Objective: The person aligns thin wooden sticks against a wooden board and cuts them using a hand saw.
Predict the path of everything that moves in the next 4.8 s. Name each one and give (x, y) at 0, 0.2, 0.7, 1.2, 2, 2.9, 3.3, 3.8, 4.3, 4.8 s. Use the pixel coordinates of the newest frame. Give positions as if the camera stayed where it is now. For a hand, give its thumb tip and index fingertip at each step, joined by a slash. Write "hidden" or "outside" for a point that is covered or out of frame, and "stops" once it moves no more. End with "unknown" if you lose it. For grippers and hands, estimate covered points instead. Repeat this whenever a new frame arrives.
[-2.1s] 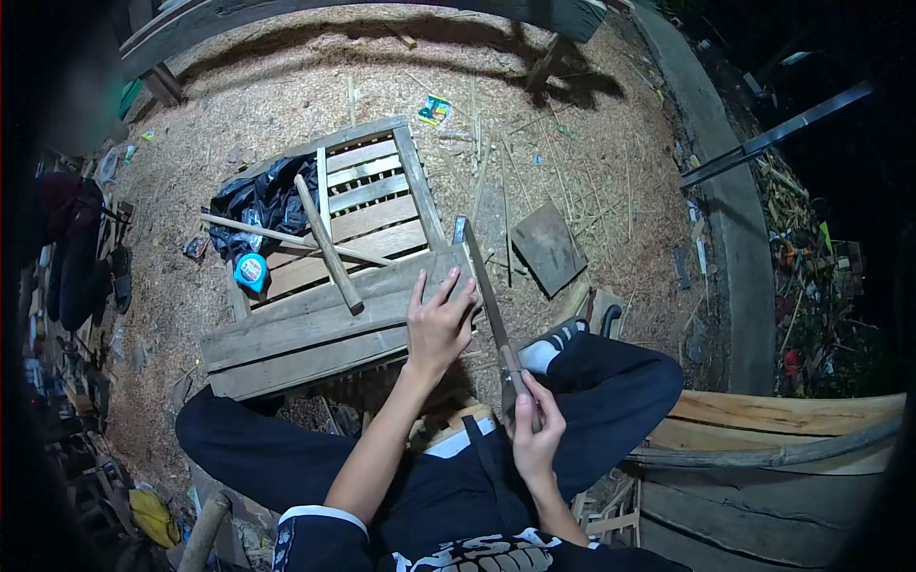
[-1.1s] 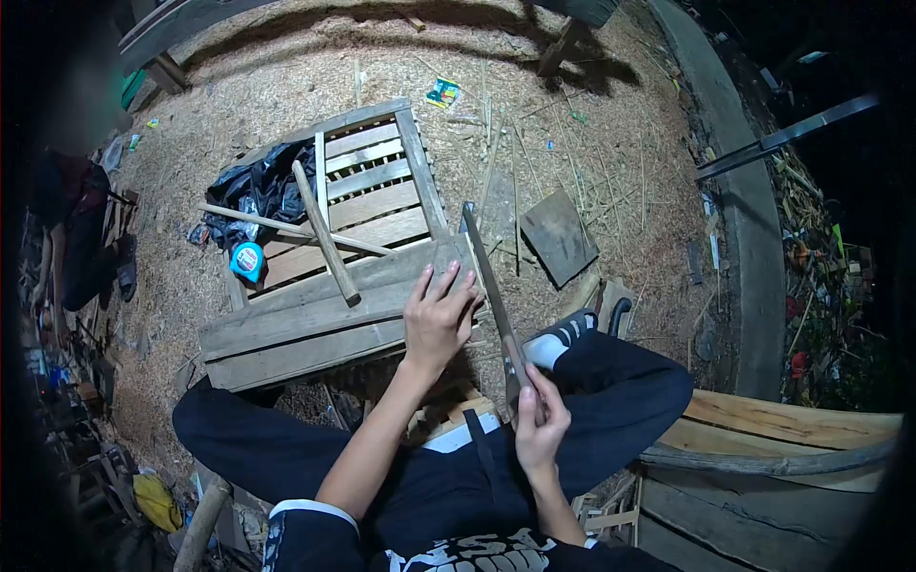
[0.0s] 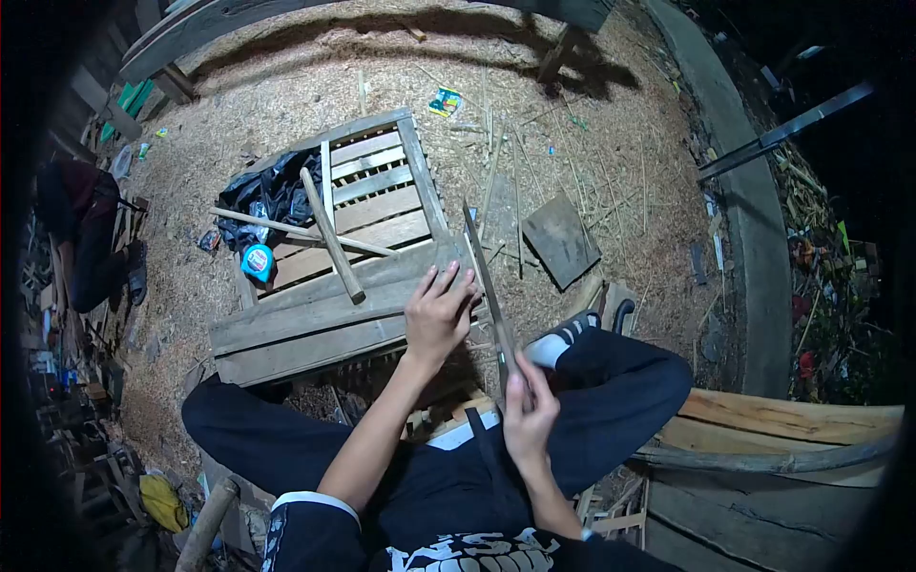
hand saw with wooden handle: (498, 315) (491, 292) (498, 322) (494, 309) (506, 299) (492, 299) (499, 326) (492, 304) (513, 302) (500, 311)
long thin wooden stick: (346, 323) (348, 324) (344, 323) (348, 326) (341, 327) (345, 322) (344, 323) (344, 330) (347, 334) (352, 343)
right hand: (511, 372)/(515, 349) (509, 350)/(513, 326) (517, 384)/(521, 361) (515, 377)/(521, 354) (523, 368)/(526, 345) (511, 368)/(514, 343) (516, 392)/(517, 373) (509, 377)/(511, 355) (527, 372)/(529, 353) (521, 383)/(525, 361)

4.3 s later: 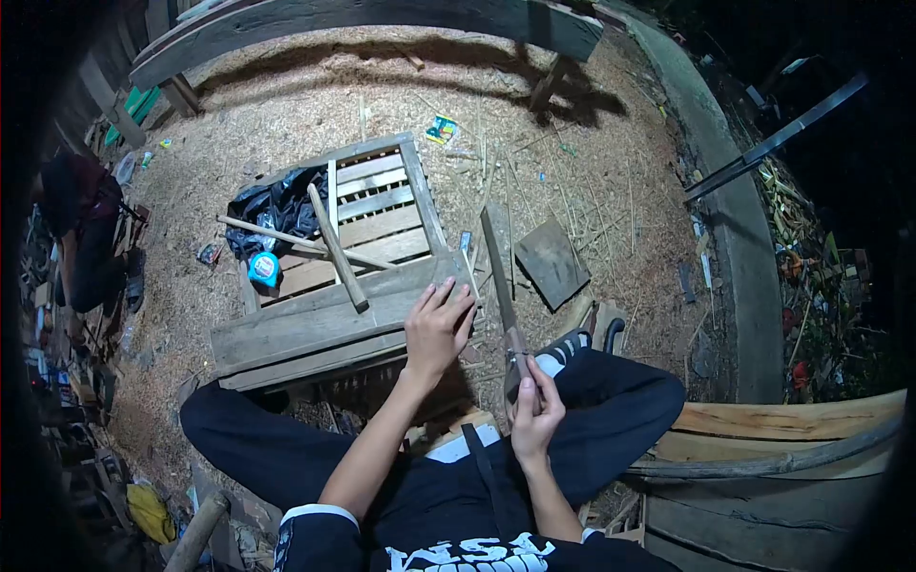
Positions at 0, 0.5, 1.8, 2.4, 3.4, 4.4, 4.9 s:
hand saw with wooden handle: (508, 312) (496, 320) (491, 320) (493, 306) (498, 305) (498, 307) (505, 320)
long thin wooden stick: (349, 340) (354, 349) (345, 319) (347, 339) (355, 340) (353, 340) (365, 342)

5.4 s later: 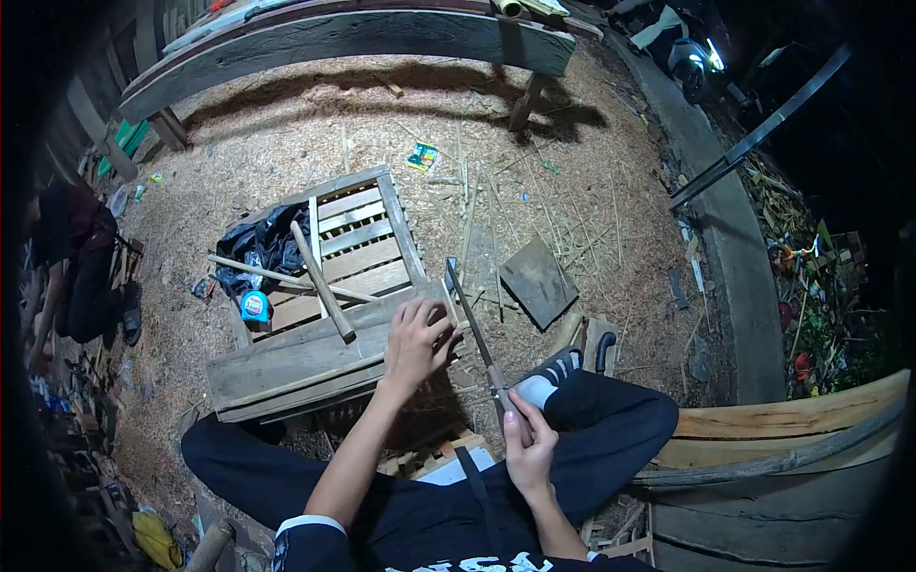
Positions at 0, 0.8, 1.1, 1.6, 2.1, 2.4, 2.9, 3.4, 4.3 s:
hand saw with wooden handle: (485, 355) (485, 348) (484, 347) (494, 365) (480, 340) (475, 332) (478, 334) (476, 326) (477, 342)
right hand: (508, 410)/(510, 390) (512, 403)/(516, 381) (513, 404)/(517, 383) (520, 415)/(521, 397) (510, 391)/(510, 375) (496, 376)/(498, 359) (496, 382)/(497, 365) (495, 380)/(497, 362) (502, 395)/(505, 375)

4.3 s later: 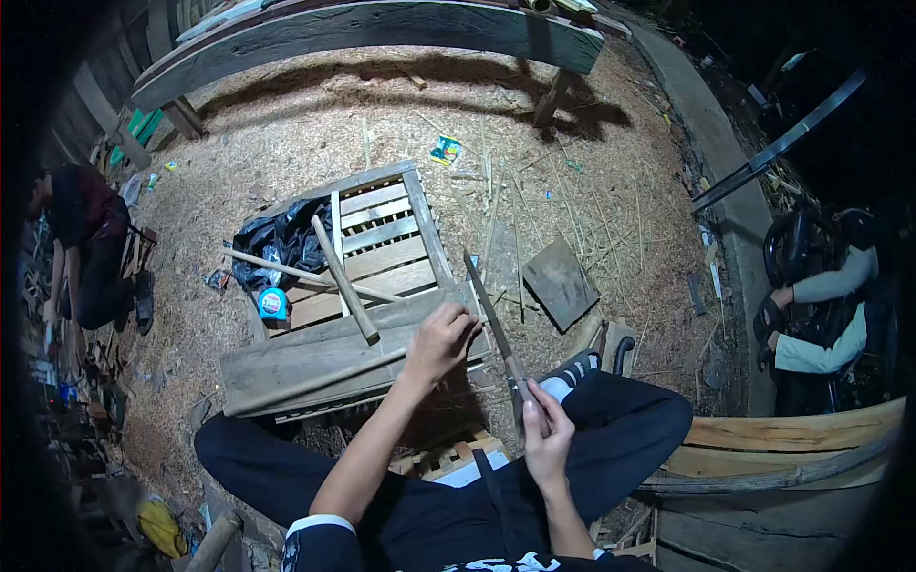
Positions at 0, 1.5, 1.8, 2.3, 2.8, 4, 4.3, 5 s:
hand saw with wooden handle: (505, 350) (516, 376) (514, 372) (497, 325) (508, 355) (514, 373) (515, 372) (510, 360)
right hand: (528, 405)/(531, 384) (544, 431)/(545, 412) (537, 423)/(540, 403) (516, 383)/(521, 362) (532, 407)/(534, 387) (535, 427)/(536, 408) (537, 422)/(539, 402) (529, 409)/(533, 388)

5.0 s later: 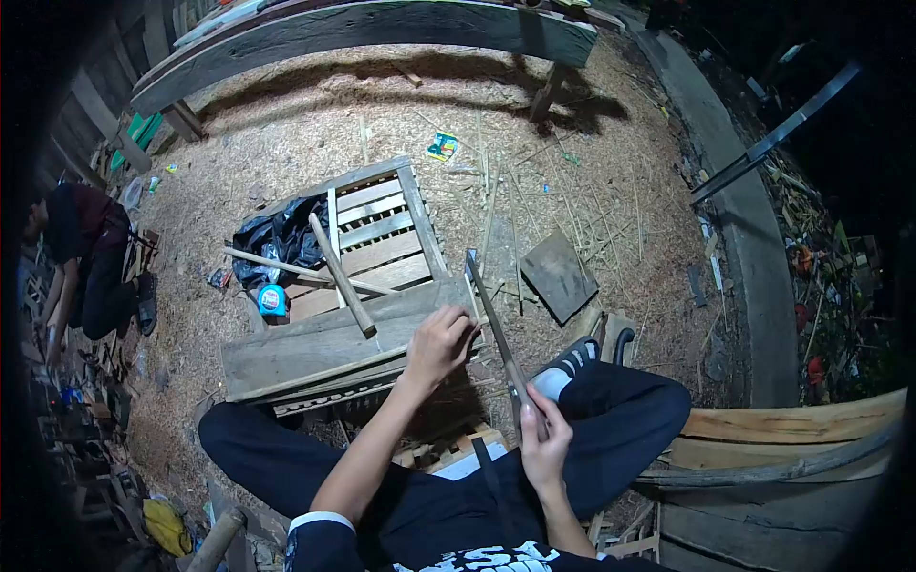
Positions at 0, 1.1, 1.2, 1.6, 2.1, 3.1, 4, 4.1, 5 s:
hand saw with wooden handle: (504, 349) (502, 346) (503, 349) (493, 328) (507, 356) (403, 284) (379, 273) stops
long thin wooden stick: (358, 366) (357, 357) (358, 359) (356, 358) (362, 353) (233, 370) (281, 365) (288, 364) (280, 355)
left hand: (476, 323)/(467, 318) (473, 315)/(461, 311) (475, 311)/(462, 308) (475, 318)/(461, 314) (474, 310)/(459, 308) (324, 337)/(331, 320) (382, 337)/(382, 323) (390, 336)/(391, 321) (379, 339)/(387, 320)
right hand: (523, 398)/(527, 377) (523, 402)/(527, 381) (521, 400)/(524, 380) (510, 375)/(513, 355) (526, 399)/(529, 378) (424, 330)/(431, 296) (403, 332)/(400, 311) (409, 331)/(405, 314) (406, 329)/(409, 314)

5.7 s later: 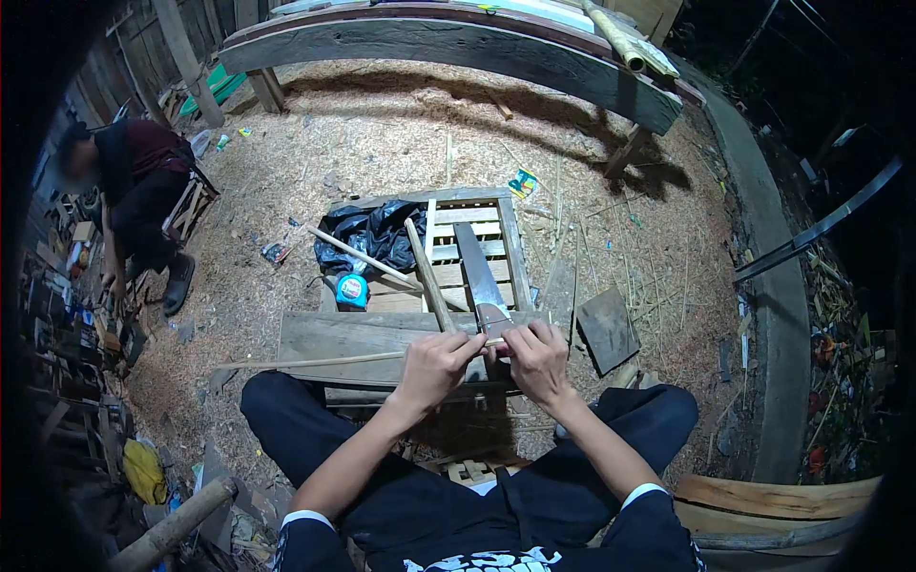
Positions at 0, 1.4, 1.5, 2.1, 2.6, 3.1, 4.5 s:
hand saw with wooden handle: (485, 293) (577, 348) (583, 349) (584, 353) (584, 365) (582, 358) (569, 364)
long thin wooden stick: (361, 357) (433, 358) (440, 357) (442, 353) (435, 347) (439, 360) (437, 363)
left hand: (476, 350)/(483, 334) (546, 350)/(555, 336) (551, 351)/(560, 336) (554, 348)/(558, 337) (553, 349)/(553, 342) (555, 346)/(551, 340) (550, 316)/(546, 285)
right hand: (507, 342)/(506, 335) (582, 396)/(595, 380) (586, 401)/(598, 385) (590, 405)/(603, 387) (591, 411)/(604, 395) (592, 403)/(603, 389) (569, 421)/(584, 402)

